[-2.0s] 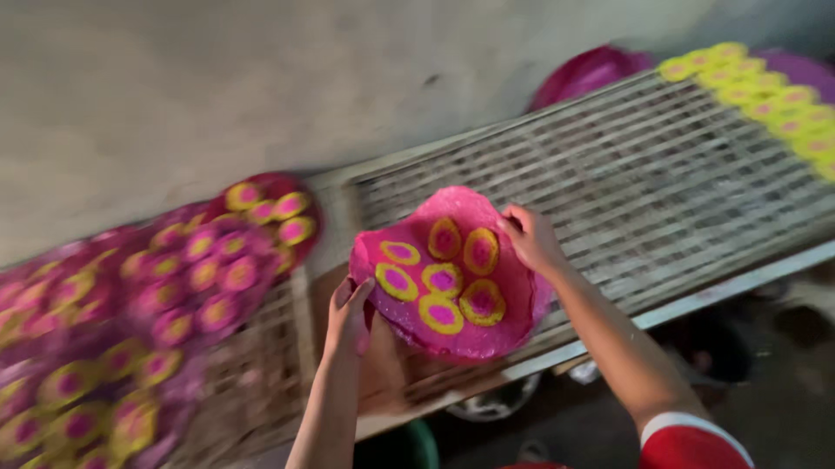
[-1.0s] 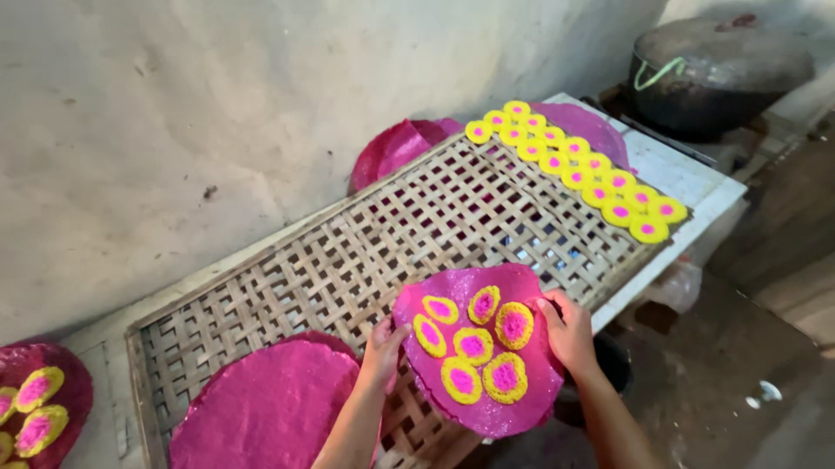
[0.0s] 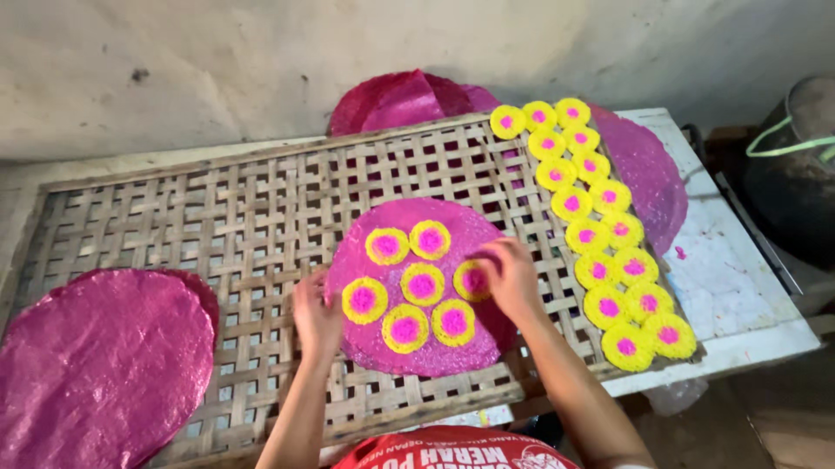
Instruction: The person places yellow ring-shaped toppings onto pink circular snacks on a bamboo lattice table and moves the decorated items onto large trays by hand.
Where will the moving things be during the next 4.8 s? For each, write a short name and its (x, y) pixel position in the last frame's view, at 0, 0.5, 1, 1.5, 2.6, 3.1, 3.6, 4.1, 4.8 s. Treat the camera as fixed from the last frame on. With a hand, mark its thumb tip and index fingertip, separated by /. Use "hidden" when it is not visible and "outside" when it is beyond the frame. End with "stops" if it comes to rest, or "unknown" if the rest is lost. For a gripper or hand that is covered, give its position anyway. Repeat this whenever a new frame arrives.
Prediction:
yellow cracker with pink center: (429, 240) (441, 221) (513, 146) stops
yellow cracker with pink center: (386, 246) (388, 244) (394, 234) (440, 189) (522, 178) stops
yellow cracker with pink center: (421, 284) (421, 284) (421, 284) (421, 284) (484, 270) (532, 205) stops
yellow cracker with pink center: (475, 280) (475, 280) (475, 280) (475, 280) hidden (476, 277) (489, 276) (537, 238) (543, 239)
yellow cracker with pink center: (453, 322) (453, 322) (453, 322) (453, 322) (453, 322) (453, 322) (453, 322) (446, 320) (531, 287)
left hand: (336, 293)/(325, 274) (383, 249)/(369, 239) (394, 232)/(383, 219) (449, 194)/(437, 177) (484, 265)/(468, 249) (465, 276)/(456, 258) (500, 279)/(487, 261) (445, 315)/(433, 297) (450, 307)/(444, 285)
right hand: (481, 263)/(484, 249) (448, 221)/(451, 218) (514, 144)/(526, 136) (478, 179)/(463, 190) (506, 249)/(489, 258) (531, 202)/(540, 187) (530, 259)/(515, 266) (539, 240)/(548, 222) (543, 284)/(536, 277)

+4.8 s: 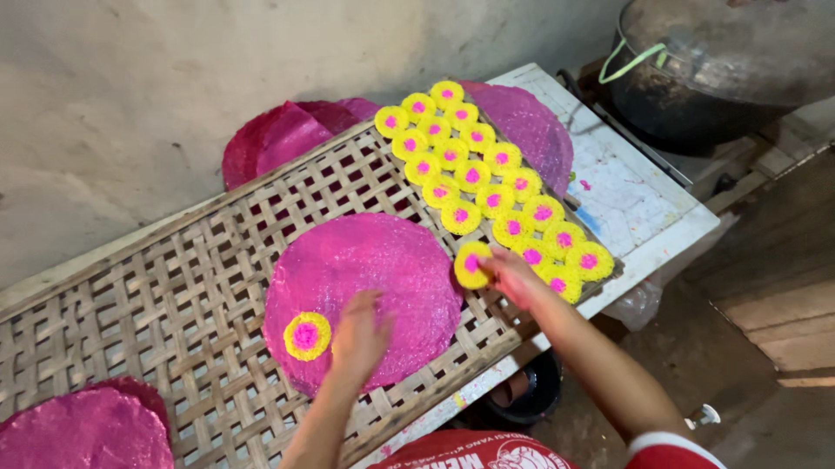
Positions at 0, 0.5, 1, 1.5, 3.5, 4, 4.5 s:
round pink plastic sheet: (364, 302) (364, 302) (364, 302) (364, 302) hidden (32, 448) (32, 448)
yellow cracker with pink center: (472, 264) (485, 241) (489, 246) stops
yellow cracker with pink center: (360, 342) (366, 345) (477, 299) (499, 271) (509, 280) stops
yellow cracker with pink center: (307, 336) (307, 336) (307, 336) (322, 329) (532, 304) stops
yellow cracker with pink center: hidden hidden hidden hidden (321, 267) (327, 254) (379, 172)
left hand: (395, 314)/(384, 296) (361, 344)/(350, 324) (359, 321)/(347, 300) (321, 335)/(306, 322) unknown
right hand: (479, 258)/(472, 255) (484, 251)/(490, 219) (477, 293)/(474, 284) (501, 272)/(504, 246) (366, 315)/(366, 299) (336, 269)/(335, 259) (382, 168)/(388, 163)

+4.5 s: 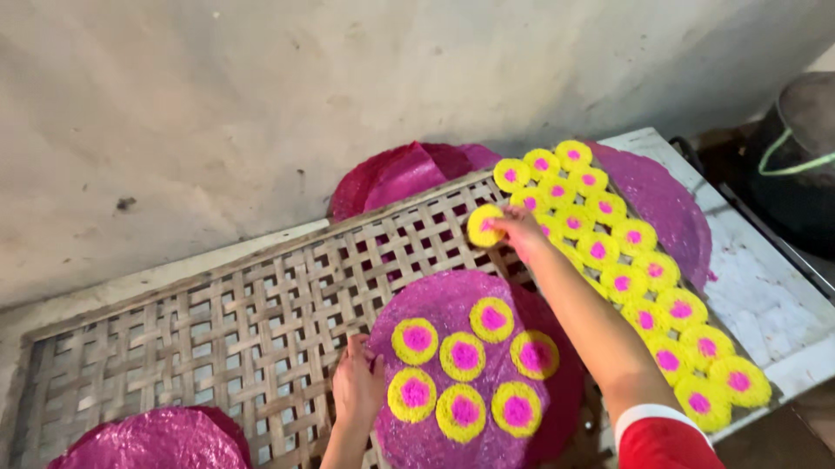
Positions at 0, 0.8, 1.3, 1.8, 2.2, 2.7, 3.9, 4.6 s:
round pink plastic sheet: (472, 371) (472, 371) (472, 371) (472, 371) (458, 373) (399, 367) stops
yellow cracker with pink center: (487, 225) (486, 188) stops
yellow cracker with pink center: (415, 340) (415, 340) (411, 338) (486, 222) (491, 215) (498, 215) stops
yellow cracker with pink center: (492, 319) (492, 319) (492, 319) (492, 319) (492, 319) (409, 311) (518, 245) (518, 245)
yellow cracker with pink center: (462, 356) (462, 356) (462, 356) (462, 356) (462, 356) (390, 353) (439, 297) (528, 270)
yellow cracker with pink center: (534, 354) (534, 354) (534, 354) (534, 354) (534, 354) (534, 354) (534, 354) (456, 332)
left hand: (379, 360)/(367, 342) (379, 349)/(374, 341) (381, 344)/(372, 337) (383, 341)/(372, 335) (354, 346)/(346, 344) (382, 357)/(374, 333) (453, 304)/(439, 287) (446, 334)/(437, 317)
right hand: (490, 221)/(494, 216) (438, 282)/(433, 268) (422, 357)/(417, 340) (488, 223)/(493, 216) (494, 221)/(508, 188) (416, 327)/(410, 319) (483, 281)/(471, 283) (530, 270)/(539, 246)

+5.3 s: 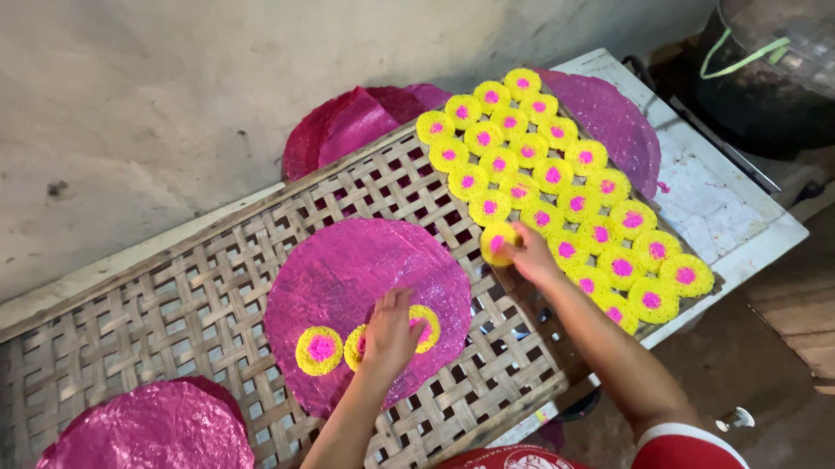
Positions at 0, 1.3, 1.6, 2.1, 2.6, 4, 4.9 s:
round pink plastic sheet: (368, 317) (368, 317) (368, 317) (368, 317) (368, 317) (228, 395) outside
yellow cracker with pink center: (419, 328) (529, 271) (525, 269) (533, 270) stops
yellow cracker with pink center: (360, 347) (371, 348) (375, 350) (535, 319) (539, 309) hidden (544, 372)
yellow cracker with pink center: (320, 350) (320, 350) (320, 350) (329, 344) (328, 353) (583, 337) (583, 337)
left hand: (427, 319)/(415, 287) (364, 352)/(352, 332) (378, 348)/(363, 334) (345, 350)/(323, 321) (328, 354)/(312, 348) outside outside
right hand: (498, 245)/(503, 229) (530, 273)/(540, 250) (516, 286)/(520, 266) (531, 318)/(533, 305) (531, 312)/(539, 286) (498, 336)/(497, 310) outside/(385, 456)

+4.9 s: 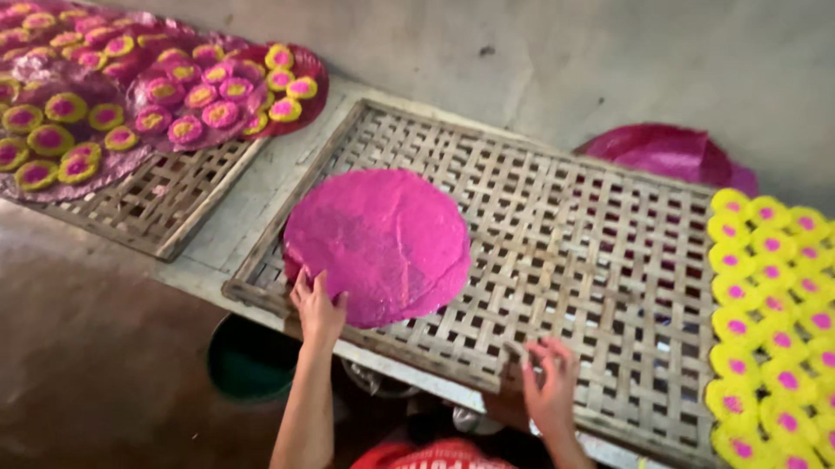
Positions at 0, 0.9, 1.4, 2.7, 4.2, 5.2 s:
round pink plastic sheet: (378, 248) (367, 225) stops
translucent pink plastic sheet: (198, 102) (198, 102) (198, 102) (188, 95) (206, 234) (389, 381)
pink cracker with yellow center: hidden hidden (208, 79) (184, 53) (179, 173) (421, 196)
pink cracker with yellow center: hidden hidden (180, 62) (171, 44) (202, 169) (430, 185)
pink cracker with yellow center: hidden hidden (144, 60) (135, 40) (192, 147) (387, 334)
pink cracker with yellow center: hidden hidden (176, 86) (170, 76) (189, 203) (389, 384)
pink cracker with yellow center: hidden hidden (136, 82) (133, 69) (169, 176) (368, 339)
pink cracker with yellow center: hidden hidden (205, 108) (214, 107) (215, 240) (442, 405)
pink cracker with yellow center: hidden hidden (173, 125) (182, 126) (155, 249) (373, 417)
pink cracker with yellow center: hidden hidden (133, 113) (151, 116) (144, 217) (342, 360)
left hand: (344, 293)/(323, 269) (218, 390)/(224, 369) (114, 353)/(123, 335) (137, 67)/(146, 68) (153, 146)/(182, 145) (365, 285)/(385, 281)
right hand: (526, 363)/(532, 345) (400, 344)/(414, 334) (404, 349)/(411, 348) (225, 78)/(230, 75) (211, 246)/(220, 241) (450, 425)/(454, 424)

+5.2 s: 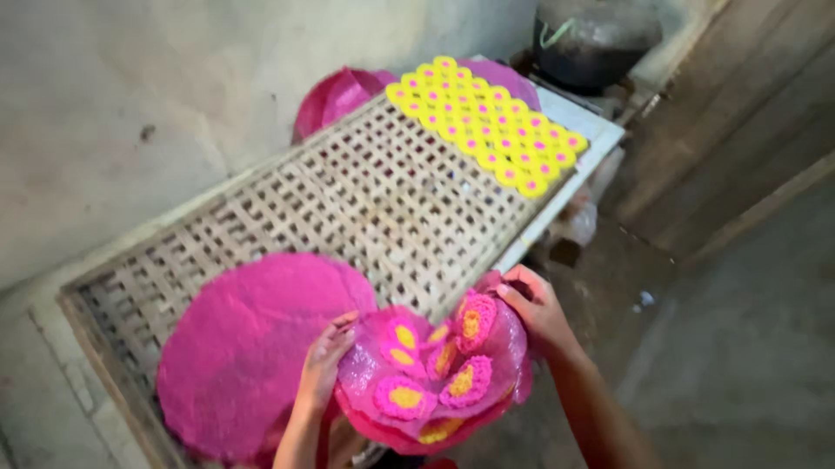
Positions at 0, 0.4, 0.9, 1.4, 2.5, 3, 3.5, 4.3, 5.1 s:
translucent pink plastic sheet: (433, 371) (389, 227) (401, 240) stops
pink cracker with yellow center: (331, 220) (396, 150) (408, 171) (409, 167) (400, 92) stops
pink cracker with yellow center: (303, 231) (360, 169) (377, 184) (377, 184) (385, 174) (407, 127) (404, 110) (413, 111) (413, 111)
pink cracker with yellow center: (404, 336) (326, 191) (349, 209) (349, 209) (349, 209) (355, 205) (350, 212) (411, 155) (429, 126)
pink cracker with yellow center: (444, 357) (385, 211) (400, 215) (400, 215) (400, 215) (400, 215) (400, 215) (400, 215) (407, 210)
pink cracker with yellow center: (401, 357) (354, 225) (370, 236) stops
pink cracker with yellow center: (474, 320) (426, 210) (437, 211) stops
pink cracker with yellow center: (465, 382) (420, 256) (432, 243) stops
pink cracker with yellow center: (404, 397) (384, 269) (398, 260) stops
left hand: (354, 335)/(358, 318) (328, 235)/(326, 223) (360, 240)/(349, 225) (384, 196)/(367, 186) (390, 171)/(379, 169) (368, 188)/(346, 190) (353, 199)/(339, 202) (408, 193)/(389, 182) (413, 197)/(399, 193)
right hand: (501, 292)/(500, 292) (459, 184)/(460, 184) (412, 190)/(411, 174) (407, 171)/(406, 167) (394, 125)/(398, 131) (409, 126)/(405, 120) (406, 113)/(400, 99) (415, 147)/(415, 137) (432, 129)/(429, 113)

